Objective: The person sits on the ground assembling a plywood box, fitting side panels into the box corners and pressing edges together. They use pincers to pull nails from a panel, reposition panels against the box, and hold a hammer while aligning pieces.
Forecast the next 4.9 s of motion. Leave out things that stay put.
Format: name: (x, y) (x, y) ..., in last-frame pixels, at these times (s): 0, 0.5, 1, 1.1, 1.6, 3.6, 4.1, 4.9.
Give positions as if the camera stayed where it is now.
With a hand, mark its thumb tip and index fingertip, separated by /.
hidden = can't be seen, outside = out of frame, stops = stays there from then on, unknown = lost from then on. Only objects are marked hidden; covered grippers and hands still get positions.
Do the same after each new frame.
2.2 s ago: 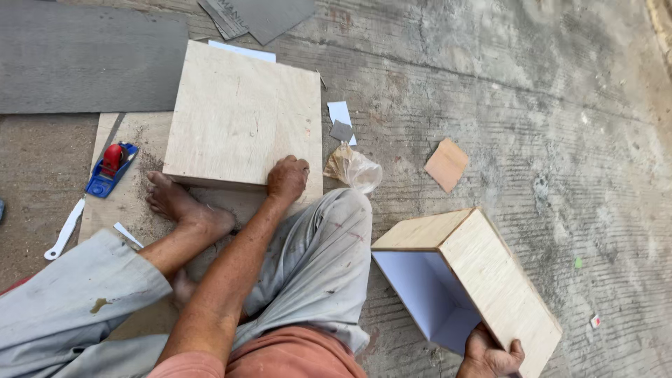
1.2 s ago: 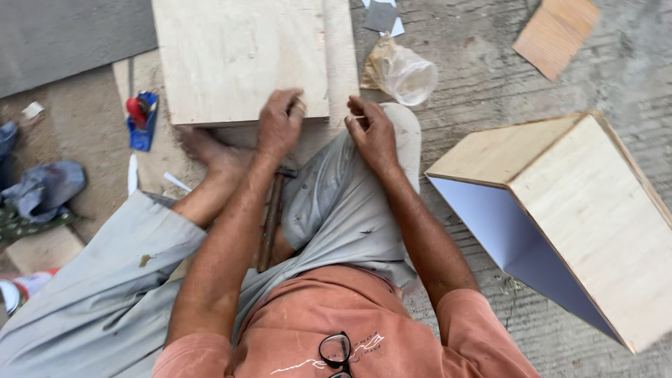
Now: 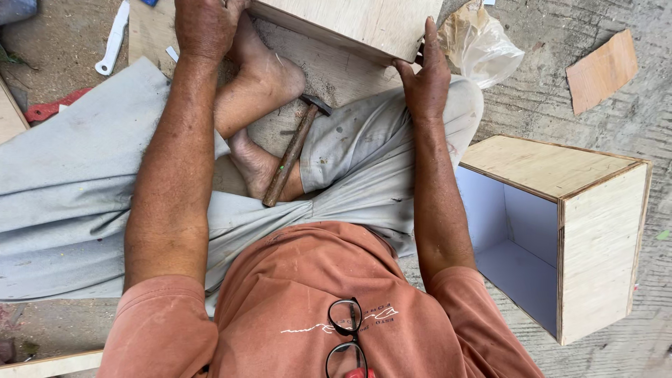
left hand: outside (245, 6)/outside (237, 6)/(233, 1) (234, 6)/(233, 4) (214, 8)/outside (204, 12)/outside (201, 20)/outside (396, 32)/(404, 7)
right hand: (395, 61)/(433, 18) (412, 55)/(449, 11) (418, 54)/(445, 11) (416, 56)/(443, 12) (418, 52)/(430, 18) unknown

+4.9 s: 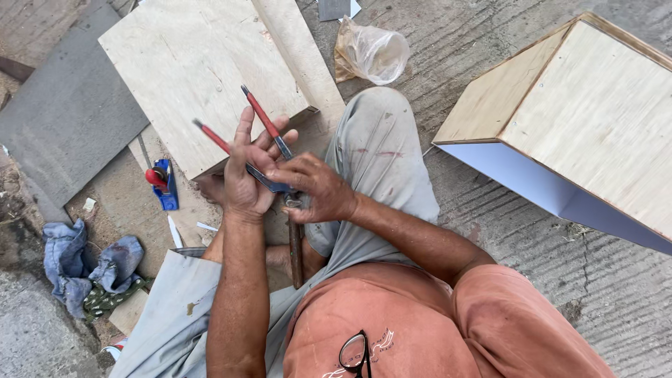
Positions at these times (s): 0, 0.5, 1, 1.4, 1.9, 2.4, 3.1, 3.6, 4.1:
red-handled pincers: (262, 160) (239, 80) (273, 45) (283, 51) (277, 35) (274, 77) (286, 65) (271, 77) (237, 68)
left hand: (232, 147)/(256, 108) (211, 73)/(226, 49) (268, 61)/(276, 29) (278, 78)/(297, 47) (290, 34)/(298, 40) (267, 78)/(280, 76) (281, 80)/(276, 68) (257, 77)/(252, 82) (174, 22)/(190, 36)
right hand: (289, 210)/(269, 172) (295, 122)/(314, 75) (294, 123)/(310, 75) (295, 125)/(307, 78) (297, 125)/(308, 76) (298, 125)/(314, 73) (294, 125)/(311, 74) (286, 133)/(312, 73) (285, 126)/(311, 66)

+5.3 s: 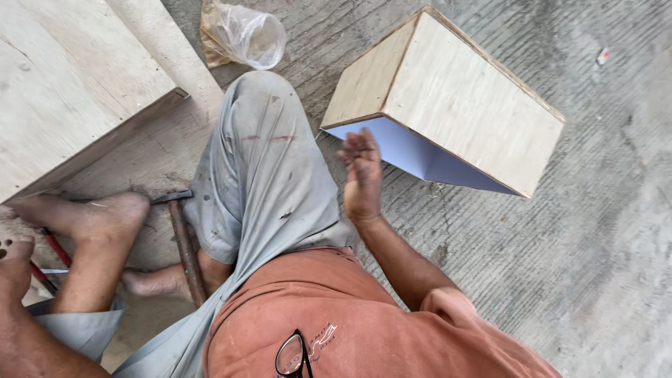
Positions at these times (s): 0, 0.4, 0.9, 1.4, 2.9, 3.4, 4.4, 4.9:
open plywood box with white lining: (441, 105) (442, 108) (493, 54) (272, 37) (144, 76) (131, 77) (102, 70) (119, 122)
red-handled pincers: hidden (65, 256) (15, 281) stops
right hand: (358, 161)/(363, 129) (446, 97)/(439, 74) (590, 82)/(579, 16) (420, 132)/(367, 68) (358, 180)/(367, 46) (327, 177)/(323, 49) (228, 73)/(215, 23) (210, 61)/(210, 44)

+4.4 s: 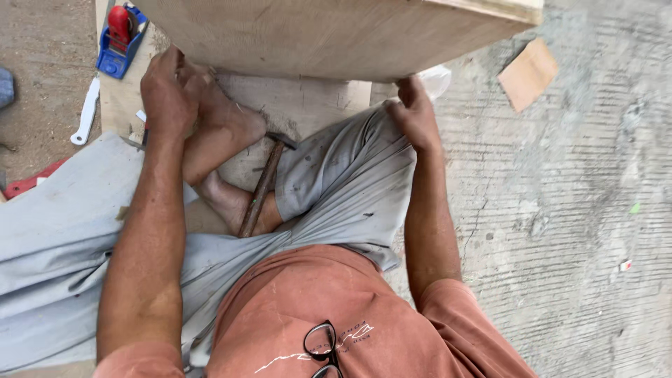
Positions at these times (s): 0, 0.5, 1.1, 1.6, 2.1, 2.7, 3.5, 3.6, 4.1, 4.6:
open plywood box with white lining: (331, 34) (297, 71) (307, 66) (314, 61) (331, 43) (314, 21) outside outside outside outside
left hand: (193, 78)/(180, 52) (186, 65)/(185, 61) (197, 54)/(188, 56) (197, 55)/(193, 54) (200, 54)/(187, 35) (191, 55)/(187, 45) outside outside outside (165, 9)/(181, 2)
right hand: (395, 94)/(412, 58) (378, 77)/(388, 67) (373, 73)/(385, 59) (371, 70)/(384, 62) (373, 70)/(387, 63) (370, 72)/(383, 65) (381, 65)/(386, 41) (390, 60)/(388, 36) outside outside

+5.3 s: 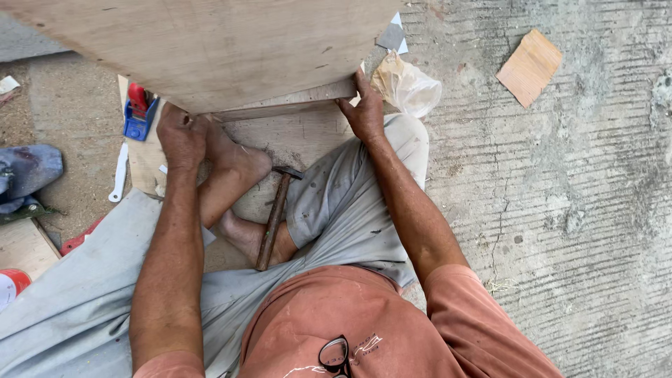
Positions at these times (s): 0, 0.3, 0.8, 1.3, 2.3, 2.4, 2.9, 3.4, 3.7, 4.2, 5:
open plywood box with white lining: (231, 47) (269, 57) (287, 64) (299, 68) outside outside outside outside outside outside outside
left hand: (205, 111)/(197, 97) (208, 110)/(199, 95) (216, 106)/(199, 88) (210, 107)/(194, 81) (234, 92)/(208, 74) (238, 93)/(216, 77) (259, 84)/(235, 66) (250, 88)/(232, 70) (247, 86)/(232, 68) (244, 95)/(227, 79) (244, 94)/(230, 83)
right hand: (335, 99)/(356, 58) (349, 99)/(357, 77) (356, 92)/(365, 74) (359, 91)/(366, 79) (372, 75)/(374, 59) (374, 73)/(376, 58) (384, 73)/(388, 59) (388, 74)/(392, 63) (390, 74)/(395, 64) (387, 76)/(393, 60) (384, 77)/(388, 64)

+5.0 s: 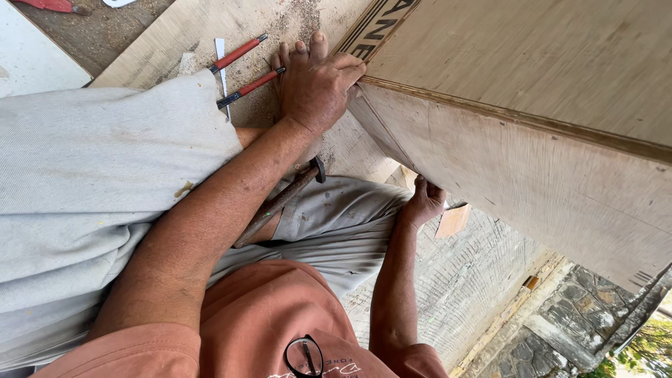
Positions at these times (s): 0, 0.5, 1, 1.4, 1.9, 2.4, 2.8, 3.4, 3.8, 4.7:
open plywood box with white lining: (530, 121) (530, 111) (538, 119) (536, 117) (474, 158) (386, 55) (391, 25) outside outside outside
left hand: (357, 89)/(359, 70) (359, 93)/(359, 65) (362, 92)/(362, 68) (366, 106)/(365, 53) (345, 100)/(354, 48) (293, 60)/(304, 39) (268, 46)/(277, 11) outside outside outside
right hand: (423, 175)/(433, 172) (423, 174)/(432, 170) (425, 175)/(433, 172) (420, 170)/(434, 166) (408, 170)/(422, 163) (379, 164)/(398, 150) (374, 159)/(389, 142) (394, 159)/(406, 138) (412, 121)/(429, 105) (414, 116)/(432, 103)

